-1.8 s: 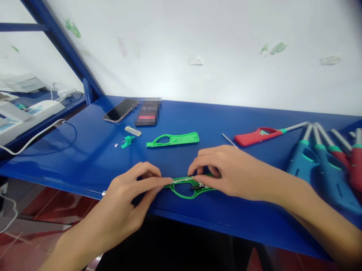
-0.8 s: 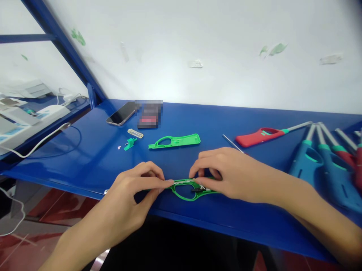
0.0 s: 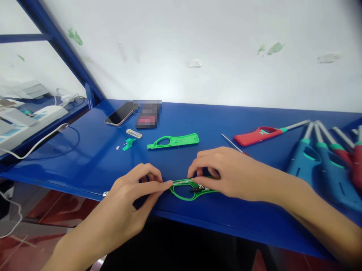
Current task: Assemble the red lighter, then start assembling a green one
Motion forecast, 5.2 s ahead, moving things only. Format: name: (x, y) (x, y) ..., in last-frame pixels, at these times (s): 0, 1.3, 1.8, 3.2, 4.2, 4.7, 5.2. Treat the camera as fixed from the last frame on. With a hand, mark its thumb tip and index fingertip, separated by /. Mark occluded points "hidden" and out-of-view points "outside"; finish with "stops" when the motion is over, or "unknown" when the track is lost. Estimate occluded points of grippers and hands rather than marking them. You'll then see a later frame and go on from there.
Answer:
open green lighter body with metal nozzle: (188, 187) (191, 179) (192, 178) (193, 175) (192, 175) (192, 175) (189, 175)
left hand: (161, 188)/(176, 190) (169, 173)/(179, 163) (176, 171)/(181, 171) (174, 167)/(179, 171) (149, 147)/(155, 147) (119, 138)/(122, 135) (125, 140)/(128, 140)
right hand: (196, 178)/(192, 182) (200, 169)/(199, 171) (200, 172)/(197, 175) (204, 167)/(203, 169) (202, 154)/(204, 158) (202, 155)/(198, 155) (198, 181)/(199, 181)

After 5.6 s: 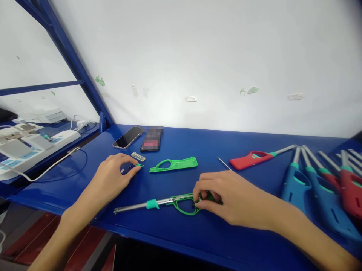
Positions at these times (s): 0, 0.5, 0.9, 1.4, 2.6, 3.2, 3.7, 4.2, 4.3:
small teal plastic trigger: (137, 167) (166, 178) (180, 188) (182, 188) (183, 188) (184, 188) stops
left hand: (140, 165)/(138, 165) (165, 178)/(165, 176) (178, 195)/(183, 180) (177, 185)/(183, 189) (175, 184)/(186, 180) (177, 185)/(188, 181) (178, 188)/(187, 187) (179, 191)/(187, 189) (180, 191)/(187, 189)
right hand: (199, 202)/(199, 207) (193, 199)/(195, 199) (194, 199)/(196, 198) (197, 197)/(196, 198) (193, 191)/(196, 194) (194, 187)/(196, 190) (195, 182)/(198, 185) stops

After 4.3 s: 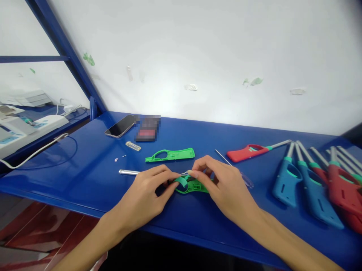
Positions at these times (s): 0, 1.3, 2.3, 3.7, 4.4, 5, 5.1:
right hand: (191, 171)/(194, 175) (192, 180)/(190, 181) (191, 181)/(191, 185) (192, 186)/(188, 184) (191, 188)/(189, 188) stops

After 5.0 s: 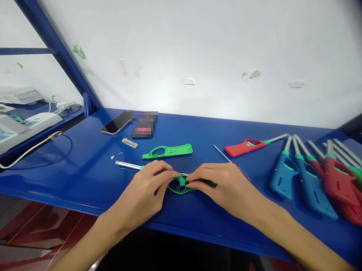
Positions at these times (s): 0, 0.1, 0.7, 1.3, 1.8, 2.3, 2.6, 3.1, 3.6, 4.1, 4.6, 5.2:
open green lighter body with metal nozzle: (184, 185) (184, 185) (185, 186) (185, 186) (185, 186) (187, 186) (187, 186) (187, 187) (183, 184) (180, 184) (177, 185) (176, 185)
left hand: (170, 176)/(180, 176) (170, 176)/(181, 176) (170, 177)/(183, 178) (179, 185)/(182, 179) (183, 188)/(182, 182) (183, 190)/(181, 184) (181, 187)/(183, 184) (181, 187)/(181, 185) (159, 174)/(167, 164) (154, 176)/(159, 174) stops
right hand: (190, 182)/(187, 183) (190, 183)/(187, 183) (190, 184)/(188, 186) (190, 186)/(189, 188) (190, 186)/(185, 185) (199, 184)/(190, 186) (199, 187)/(196, 190) (200, 194)/(201, 198) (193, 194)/(194, 177) (178, 194)/(173, 177) (179, 193)/(167, 175) (180, 194)/(167, 174)

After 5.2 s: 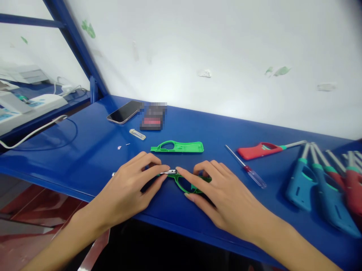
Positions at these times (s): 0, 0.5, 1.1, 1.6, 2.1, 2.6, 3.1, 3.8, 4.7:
right hand: (191, 193)/(178, 170) (191, 193)/(177, 171) (191, 193)/(176, 173) (190, 193)/(177, 175) (189, 194)/(180, 177) (189, 193)/(180, 177) (190, 193)/(178, 177) (191, 193)/(177, 178) (204, 182)/(193, 164)

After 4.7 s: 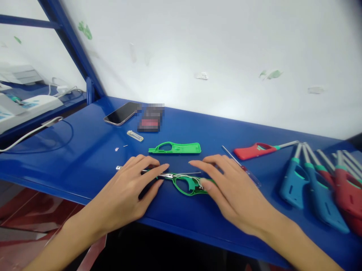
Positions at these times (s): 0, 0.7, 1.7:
left hand: (158, 180)/(169, 168) (181, 180)/(188, 174) (173, 173)/(181, 173)
right hand: (201, 182)/(191, 165) (202, 176)/(200, 178) (200, 177)/(198, 177)

